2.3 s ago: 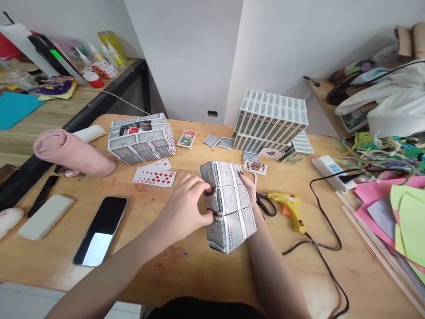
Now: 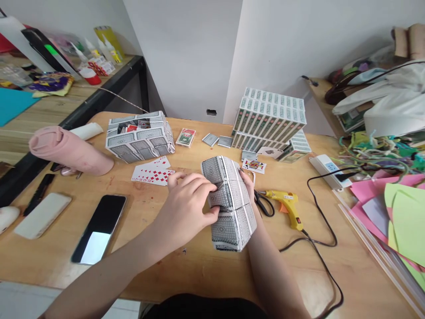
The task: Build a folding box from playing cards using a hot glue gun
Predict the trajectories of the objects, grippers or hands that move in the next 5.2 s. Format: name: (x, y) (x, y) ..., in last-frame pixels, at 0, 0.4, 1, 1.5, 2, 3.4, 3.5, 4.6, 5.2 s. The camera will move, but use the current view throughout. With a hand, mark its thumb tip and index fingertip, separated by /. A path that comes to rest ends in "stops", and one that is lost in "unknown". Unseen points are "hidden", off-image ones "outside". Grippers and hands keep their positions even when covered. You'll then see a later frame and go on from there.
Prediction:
grey patterned playing-card box: (229, 203) (229, 201) (201, 206) (194, 208) (195, 207) (190, 207) stops
left hand: (214, 202)/(217, 195) (213, 200)/(217, 193) (196, 202)/(202, 188) (194, 203)/(201, 188) (192, 205)/(197, 186) (192, 208)/(207, 186) (191, 207)/(206, 186) (192, 206)/(200, 189) (190, 206)/(196, 192)

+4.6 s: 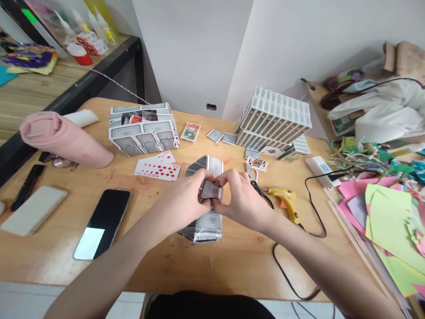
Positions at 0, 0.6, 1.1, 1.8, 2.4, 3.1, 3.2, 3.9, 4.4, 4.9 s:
grey patterned playing-card box: (204, 202) (204, 201) (202, 202) (205, 202) (226, 193) (229, 195) (229, 196) (227, 201) stops
left hand: (209, 202)/(215, 185) (206, 202)/(210, 188) (205, 202)/(208, 187) (207, 203)/(213, 183) (197, 195)/(206, 178) (207, 186)/(207, 179) (208, 186)/(208, 179) (210, 187)/(209, 184) (209, 189)/(209, 186) (206, 196)/(209, 186)
right hand: (220, 199)/(222, 189) (220, 201)/(217, 187) (217, 200)/(215, 186) (234, 177)/(221, 176) (239, 183)/(236, 175) (241, 185)/(241, 178) (240, 185)/(241, 179) (236, 188)/(236, 184) (235, 189)/(237, 186) (237, 190)/(237, 188)

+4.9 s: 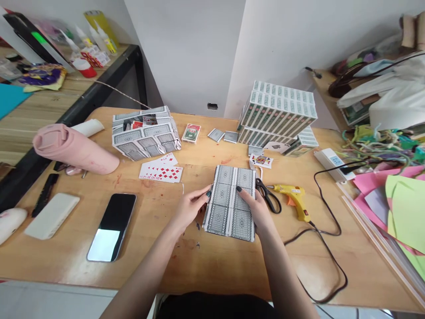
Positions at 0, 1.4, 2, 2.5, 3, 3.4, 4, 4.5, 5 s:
yellow hot glue gun: (294, 196) (294, 196) (294, 196) (292, 192) (295, 188) (297, 183) (262, 184) (265, 186) (254, 187)
left hand: (209, 196)/(211, 186) (210, 196)/(209, 188) (208, 198)/(212, 191) (207, 199)/(212, 193) (206, 198)/(210, 195) (208, 202)/(210, 204) (218, 200)/(218, 198) (221, 200)/(220, 199) (214, 190)/(219, 191)
right hand: (240, 189)/(241, 186) (242, 190)/(240, 185) (257, 189)/(257, 185) (285, 196)/(304, 195) unknown

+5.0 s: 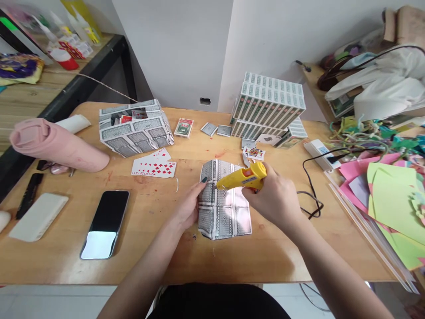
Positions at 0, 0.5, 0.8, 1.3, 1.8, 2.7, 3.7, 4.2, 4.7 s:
yellow hot glue gun: (246, 177) (239, 171) (240, 169) (239, 169) (240, 174) (238, 171) (238, 172) (235, 177) (232, 188)
right hand: (251, 186)/(253, 174) (252, 175)/(248, 165) (254, 173)/(249, 165) (240, 183)/(247, 166) (250, 197)/(252, 190) (246, 186)/(247, 181) (238, 183)/(247, 182) (249, 189)/(247, 186) (253, 198)/(247, 198)

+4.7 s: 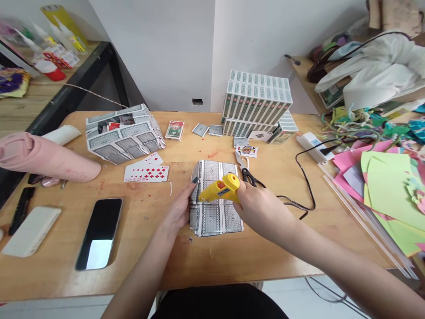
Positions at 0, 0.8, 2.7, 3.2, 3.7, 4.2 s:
grey patterned playing-card box: (216, 199) (217, 201) (211, 185) (209, 187) (197, 165) (209, 146)
yellow hot glue gun: (222, 189) (233, 194) (285, 171) (281, 176) stops
left hand: (198, 183)/(203, 185) (204, 182)/(205, 188) (198, 181)/(198, 178) (195, 180)/(197, 177) (197, 172)/(186, 155) (208, 167)/(199, 133)
right hand: (244, 197)/(240, 197) (238, 199)/(238, 196) (280, 182)/(283, 180) (225, 172)/(228, 159) (215, 154)/(232, 132) (229, 148)/(246, 132)

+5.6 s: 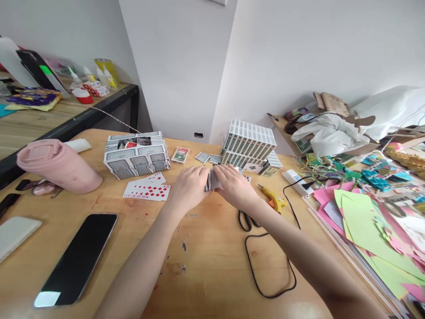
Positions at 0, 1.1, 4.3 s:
grey patterned playing-card box: (212, 180) (207, 207) (205, 217)
left hand: (209, 187)/(211, 177) (212, 185)/(215, 190) (211, 209)/(216, 194)
right hand: (217, 185)/(210, 169) (223, 199)/(212, 189) (226, 208)/(214, 196)

